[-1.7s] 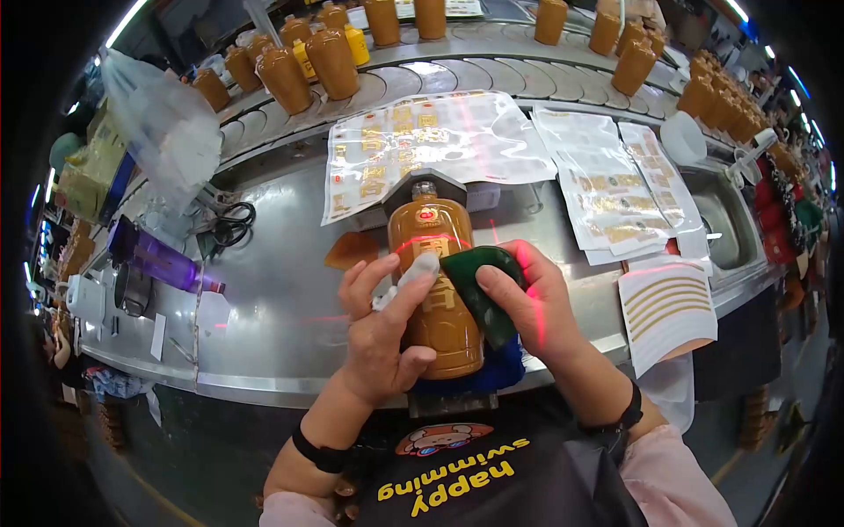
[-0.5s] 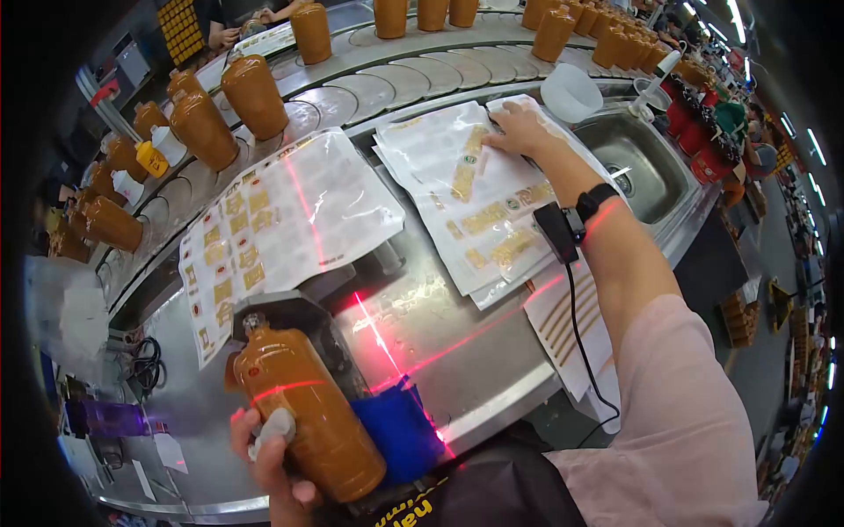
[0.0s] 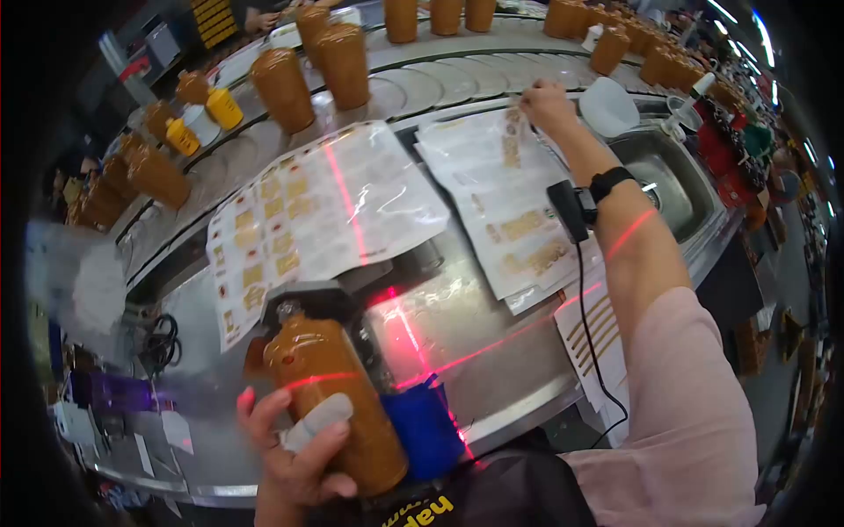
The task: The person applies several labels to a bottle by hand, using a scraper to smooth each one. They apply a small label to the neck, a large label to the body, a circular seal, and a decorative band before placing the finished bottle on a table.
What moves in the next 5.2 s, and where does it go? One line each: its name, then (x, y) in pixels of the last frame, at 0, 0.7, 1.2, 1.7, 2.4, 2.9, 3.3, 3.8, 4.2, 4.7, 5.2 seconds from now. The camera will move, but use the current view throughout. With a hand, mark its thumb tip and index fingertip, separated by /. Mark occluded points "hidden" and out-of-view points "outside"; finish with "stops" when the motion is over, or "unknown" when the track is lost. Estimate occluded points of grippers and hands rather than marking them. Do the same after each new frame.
brown ceramic bottle: (332, 399) (311, 440) (309, 459) (309, 459) (309, 459) (309, 459) (309, 456) (315, 444) (311, 455) (305, 460) (311, 453)
green plastic scraper: hidden hidden (535, 347) (449, 517) (447, 444) (449, 430) (456, 421) (455, 411) (429, 418) (376, 415) (427, 397)
gold band label with green seal: (512, 137) (488, 338) (468, 392) (376, 488) (365, 458) (368, 457) (368, 457) (356, 466) stops
left hand: (356, 493)/(339, 429) (374, 514)/(370, 464) (338, 485)/(324, 433) (360, 509)/(367, 489) (327, 487)/(326, 485) (323, 476)/(319, 476) (302, 422)/(261, 371) (314, 420)/(263, 349) (322, 433)/(246, 355) (324, 481)/(293, 423) (361, 492)/(345, 440)
right hand: (522, 106)/(521, 101) (530, 316)/(541, 311) (504, 389)/(515, 384) outside (420, 460)/(425, 454) (412, 440)/(421, 436) (425, 428)/(424, 423) (423, 415)/(407, 401) (401, 427)/(384, 394) (371, 456)/(324, 435) (416, 410)/(395, 380)

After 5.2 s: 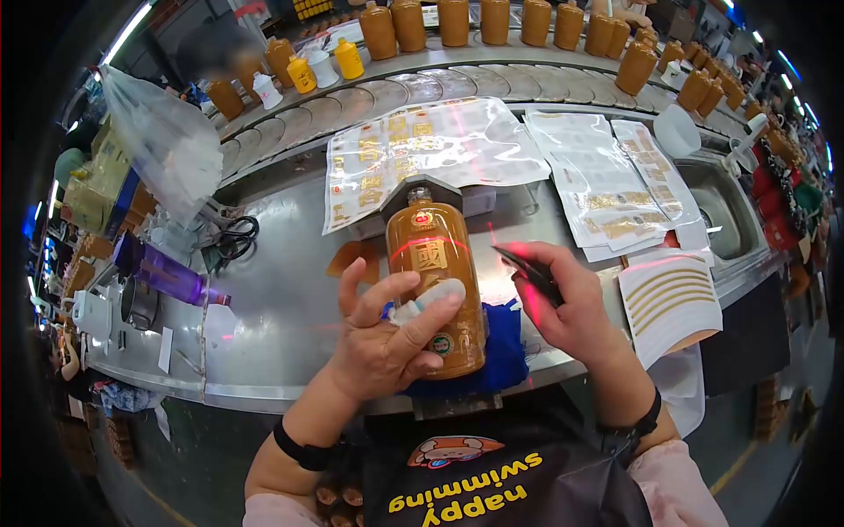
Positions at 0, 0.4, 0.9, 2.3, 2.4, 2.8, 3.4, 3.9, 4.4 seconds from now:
green plastic scraper: (533, 275) (463, 348) (504, 286) (502, 278) (456, 324) (445, 198) (514, 244) (524, 276) (533, 306)
left hand: (450, 359)/(452, 301) (399, 363)/(388, 311) (439, 364)/(437, 306) (425, 367)/(421, 327) (418, 368)/(413, 328) (419, 360)/(420, 310) (400, 280)/(404, 235) (374, 286)/(381, 257) (394, 342)/(401, 323)
right hand: (516, 294)/(514, 250) (477, 339)/(463, 322) (501, 270)/(498, 271) (491, 293)/(492, 269) (480, 337)/(472, 314) (448, 208)/(451, 186) (513, 236)/(502, 208) (488, 317)/(473, 294) (510, 329)/(510, 318)

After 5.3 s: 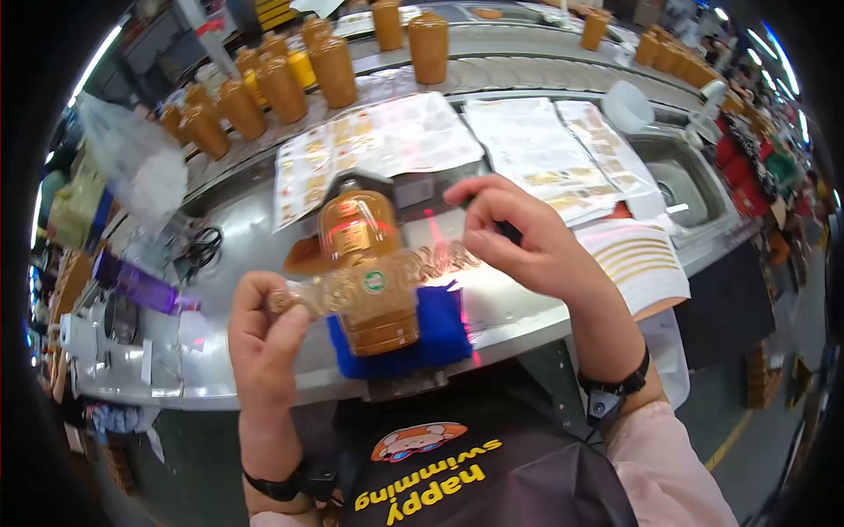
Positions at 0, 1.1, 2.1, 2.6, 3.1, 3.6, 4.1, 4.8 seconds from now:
green plastic scraper: (505, 232) hidden (473, 281) (475, 279) (476, 280) (457, 275) (420, 289) (419, 288)
gold band label with green seal: (376, 281) (544, 119) (374, 314) (377, 310) (379, 308) (366, 311) stops
left hand: (298, 312)/(287, 289) (296, 268)/(295, 260) (340, 317)/(336, 325) (342, 310)/(334, 321) stops
right hand: (470, 242)/(476, 239) (556, 90)/(562, 86) (445, 290)/(457, 287) (449, 286)/(457, 283) (448, 286)/(454, 282) (434, 285)/(423, 256) (392, 320)/(405, 245) unknown

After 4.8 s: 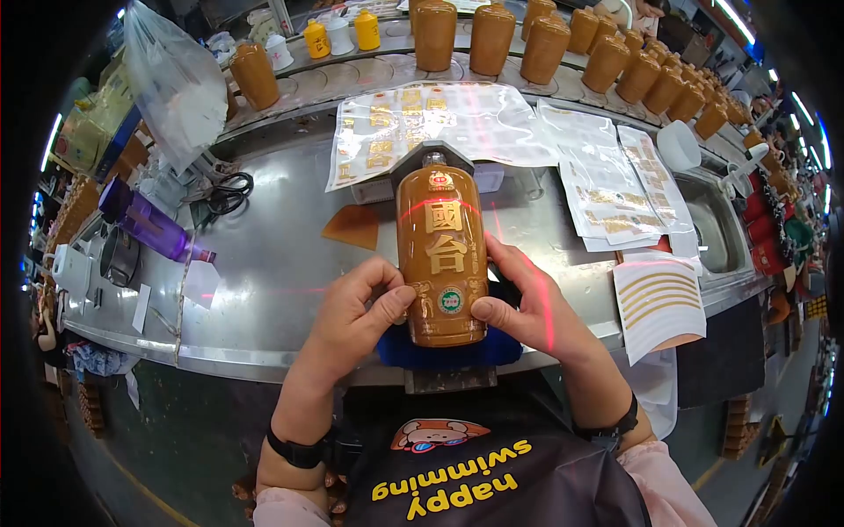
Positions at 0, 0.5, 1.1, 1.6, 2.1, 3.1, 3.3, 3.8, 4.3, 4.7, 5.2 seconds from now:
green plastic scraper: (500, 284) (499, 283) (500, 286) (501, 290) (498, 286) (499, 284) (503, 283) (514, 262) (521, 246) (508, 263) (529, 260)
left hand: (410, 292)/(398, 300) (425, 322)/(394, 251) (426, 320)/(393, 250) (442, 353)/(396, 255) (405, 287)/(395, 238) (457, 337)/(414, 261) (452, 344)/(394, 265) (459, 345)/(395, 256) (461, 348)/(392, 257) (461, 348)/(394, 257) (433, 288)/(395, 231)

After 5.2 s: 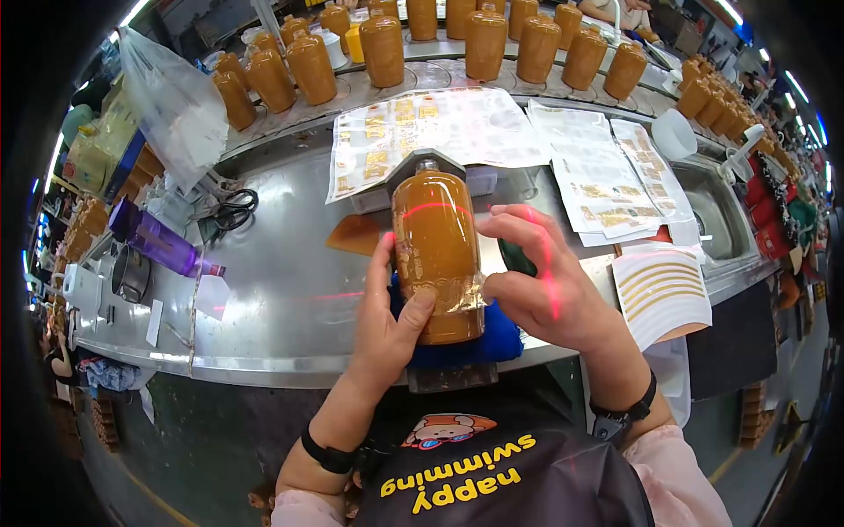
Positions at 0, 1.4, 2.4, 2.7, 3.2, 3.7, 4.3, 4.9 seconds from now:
green plastic scraper: (517, 257) (516, 280) (518, 296) (509, 307) (509, 307) (513, 272) (459, 293) (456, 293)
gold band label with green seal: (446, 294) (450, 293) (456, 296) (454, 297) (452, 295) (426, 297) stops
left hand: (427, 288)/(392, 237) (464, 341)/(422, 272) (468, 344)/(443, 277) (471, 343)/(453, 281) (466, 342)/(438, 281) (468, 341)/(491, 312) (452, 342)/(387, 268) (456, 342)/(388, 258)
right hand: (500, 288)/(498, 285) (513, 281)/(517, 254) (515, 289)/(504, 272) (503, 298)/(490, 278) (503, 296)/(493, 281) (507, 278)/(507, 258) (472, 301)/(467, 274) (462, 275)/(464, 252)

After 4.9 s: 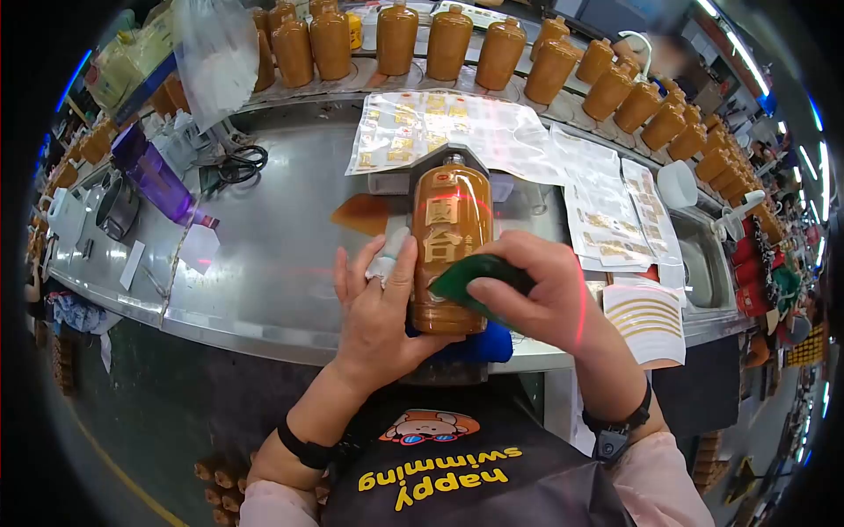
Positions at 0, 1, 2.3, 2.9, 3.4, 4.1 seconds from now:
green plastic scraper: (477, 283) (471, 324) (522, 289) (463, 290) (503, 298) (496, 300)
gold band label with green seal: (438, 286) (450, 284) (454, 287) (429, 284) (444, 285) (463, 289)
left hand: (456, 335)/(410, 238) (456, 333)/(400, 241) (457, 274)/(416, 217) (427, 295)/(405, 229) (457, 333)/(454, 275) (452, 334)/(420, 271)
right hand: (487, 267)/(492, 246) (475, 347)/(465, 320) (521, 279)/(522, 270) (470, 277)/(478, 265) (507, 288)/(509, 275) (498, 290)/(498, 279)

